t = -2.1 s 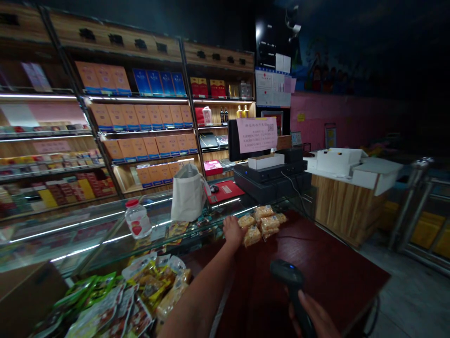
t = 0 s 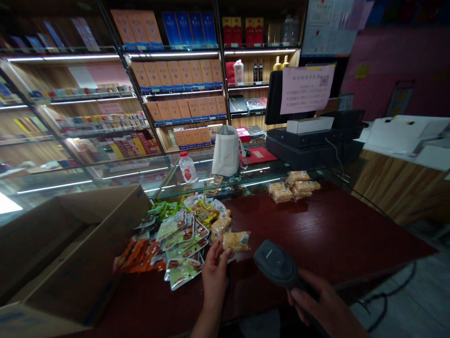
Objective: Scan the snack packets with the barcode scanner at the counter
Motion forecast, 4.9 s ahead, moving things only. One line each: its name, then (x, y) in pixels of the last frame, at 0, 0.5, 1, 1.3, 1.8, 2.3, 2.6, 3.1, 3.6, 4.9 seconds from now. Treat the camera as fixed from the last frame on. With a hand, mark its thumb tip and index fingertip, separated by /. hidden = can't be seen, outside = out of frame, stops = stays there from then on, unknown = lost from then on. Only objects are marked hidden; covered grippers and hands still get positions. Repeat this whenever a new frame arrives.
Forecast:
black handheld barcode scanner: (284, 273) (287, 270) (295, 267) (304, 260) (334, 230) (331, 226) (330, 225) (333, 229) (328, 240) (294, 270)
clear-wrapped golden snack packet: (236, 241) (224, 255) (228, 250) (224, 246) stops
clear-wrapped golden snack packet: (298, 176) (298, 176) (298, 176) (298, 176) (298, 176) (298, 171) (296, 170) (271, 203) (245, 236) (224, 237)
left hand: (228, 249)/(222, 240) (222, 265)/(207, 252) (234, 274)/(241, 259) (233, 266)/(237, 254) (274, 215)/(279, 214) (292, 175)/(291, 169) (295, 176)/(292, 168) (275, 209)/(263, 204) (240, 242)/(231, 231) (219, 244)/(211, 234)
right hand: (289, 287)/(286, 291) (292, 285)/(291, 292) (301, 281)/(299, 291) (310, 272)/(307, 285) (340, 234)/(325, 235) (337, 230)/(321, 236) (337, 230)/(320, 233) (338, 233)/(324, 239) (331, 244)/(319, 248) (298, 285)/(296, 292)

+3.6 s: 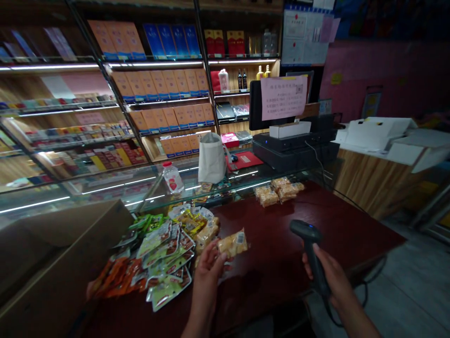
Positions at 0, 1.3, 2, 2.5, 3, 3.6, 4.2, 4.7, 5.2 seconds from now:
black handheld barcode scanner: (309, 241) (277, 276) (277, 266) (298, 242) (310, 231) (311, 230) (304, 243) (287, 274) (280, 279)
clear-wrapped golden snack packet: (233, 244) (212, 248) (206, 252) (198, 256) stops
clear-wrapped golden snack packet: (287, 191) (287, 191) (287, 191) (287, 191) (287, 186) (281, 191) (236, 236) (232, 241) (228, 242)
left hand: (225, 252)/(217, 240) (203, 256)/(196, 247) (197, 254)/(192, 247) (247, 238)/(249, 231) (285, 193)/(280, 181) (280, 199)/(274, 189) (230, 242)/(224, 232) (224, 249)/(218, 238) (218, 251)/(213, 239)
right hand: (312, 245)/(303, 250) (280, 291)/(279, 298) (281, 278)/(281, 290) (300, 248)/(296, 260) (313, 235)/(301, 242) (314, 235)/(303, 246) (308, 250)/(298, 254) (293, 292)/(287, 306) (286, 300)/(282, 315)

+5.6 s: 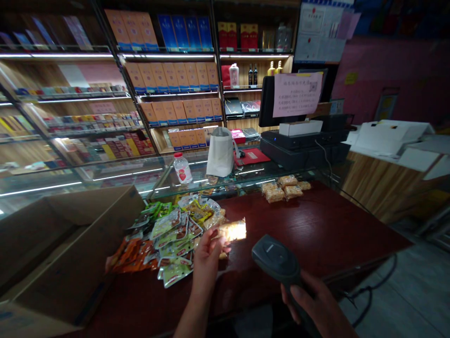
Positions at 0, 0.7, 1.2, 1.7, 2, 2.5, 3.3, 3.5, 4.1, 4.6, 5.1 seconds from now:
black handheld barcode scanner: (283, 267) (275, 266) (275, 264) (278, 267) (282, 267) (285, 266) (284, 261) (286, 259) (295, 250) (305, 230) (304, 226)
clear-wrapped golden snack packet: (233, 231) (229, 233) (226, 231) (227, 232) (229, 233) (228, 233) (210, 230) stops
left hand: (224, 238)/(218, 228) (221, 239)/(216, 230) (218, 236)/(212, 229) (218, 238)/(212, 229) (218, 238)/(212, 228) (219, 238)/(213, 227) (199, 226)/(192, 222) (199, 226)/(191, 221) (210, 222)/(205, 217) (271, 205)/(270, 197) (270, 198)/(267, 188)
right hand: (288, 283)/(284, 299) (280, 281)/(278, 299) (279, 280)/(275, 292) (284, 282)/(280, 298) (288, 283)/(285, 302) (292, 282)/(287, 301) (290, 272)/(285, 290) (291, 270)/(286, 285) (300, 256)/(293, 268) (310, 233)/(301, 245) (309, 228)/(298, 239)

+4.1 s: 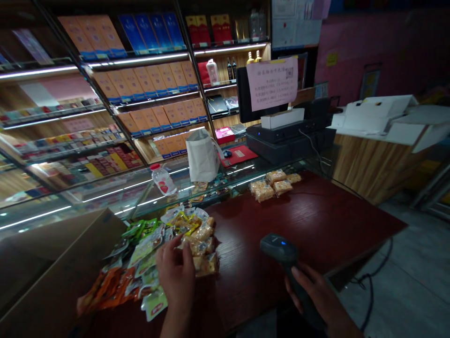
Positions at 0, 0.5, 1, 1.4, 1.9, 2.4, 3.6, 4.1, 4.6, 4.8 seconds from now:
black handheld barcode scanner: (285, 258) (295, 233) (294, 226) (295, 226) (294, 232) (271, 263) (262, 267) (285, 247) (305, 227) (307, 224)
clear-wrapped golden snack packet: (264, 192) (264, 192) (263, 190) (261, 194) (227, 232) (203, 248) (180, 240) stops
left hand: (188, 243)/(184, 236) (259, 209)/(257, 200) (260, 199)/(255, 188) (259, 202)/(253, 194) (219, 240)/(213, 233) (189, 261)/(187, 246) (166, 244)/(167, 244) (159, 246)/(160, 248) (242, 208)/(243, 207) (258, 199)/(251, 191)
right hand: (290, 267)/(286, 279) (300, 235)/(293, 249) (300, 229)/(291, 241) (300, 230)/(292, 244) (297, 237)/(289, 242) (276, 280)/(273, 292) (266, 284)/(267, 299) (289, 257)/(288, 271) (309, 230)/(301, 241) (312, 229)/(301, 233)

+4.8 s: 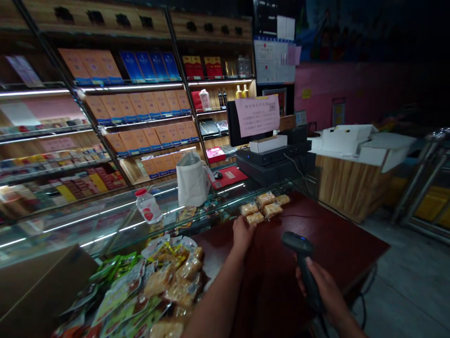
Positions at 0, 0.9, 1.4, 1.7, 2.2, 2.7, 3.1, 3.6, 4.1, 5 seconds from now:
black handheld barcode scanner: (301, 253) (306, 257) (303, 263) (293, 287) outside outside outside outside (280, 327) (299, 251)
clear-wrapped golden snack packet: (167, 330) (167, 330) (167, 330) (167, 330) (167, 330) (167, 330) (167, 330) outside outside outside
clear-wrapped golden snack packet: (248, 208) (233, 211) (207, 276) (211, 288) (211, 298) (205, 313) outside (172, 336) stops
left hand: (251, 224)/(244, 216) (230, 221)/(226, 209) (200, 292)/(195, 266) (200, 305)/(196, 279) (198, 315)/(197, 291) (191, 329)/(192, 301) outside/(166, 313) outside/(164, 330) outside/(176, 328) (257, 226)/(247, 219)
right hand: (306, 258)/(296, 263) (310, 261)/(301, 267) (306, 269)/(300, 278) (300, 302)/(292, 308) outside outside outside outside outside (306, 255)/(295, 259)

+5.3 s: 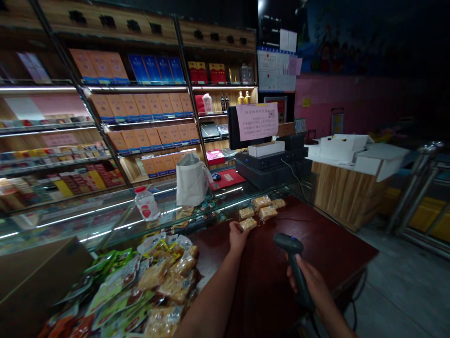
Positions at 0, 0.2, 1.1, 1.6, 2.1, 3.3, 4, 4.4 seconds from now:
black handheld barcode scanner: (291, 253) (291, 253) (261, 296) (252, 312) (256, 313) (278, 220) (266, 220) (266, 221)
clear-wrapped golden snack packet: (247, 224) (236, 235) (201, 281) (195, 280) (176, 295) (179, 278) stops
left hand: (248, 230)/(240, 225) (238, 237)/(229, 236) (196, 296)/(187, 278) (182, 297)/(178, 277) (160, 309)/(161, 289) (158, 293)/(155, 287) (246, 217)/(239, 211) (245, 219)/(240, 215)
right hand: (296, 255)/(287, 259) (296, 256)/(287, 264) (266, 314)/(264, 330) (257, 337)/outside (261, 336)/outside (283, 224)/(277, 228) (271, 220)/(265, 228) (271, 221)/(265, 228)

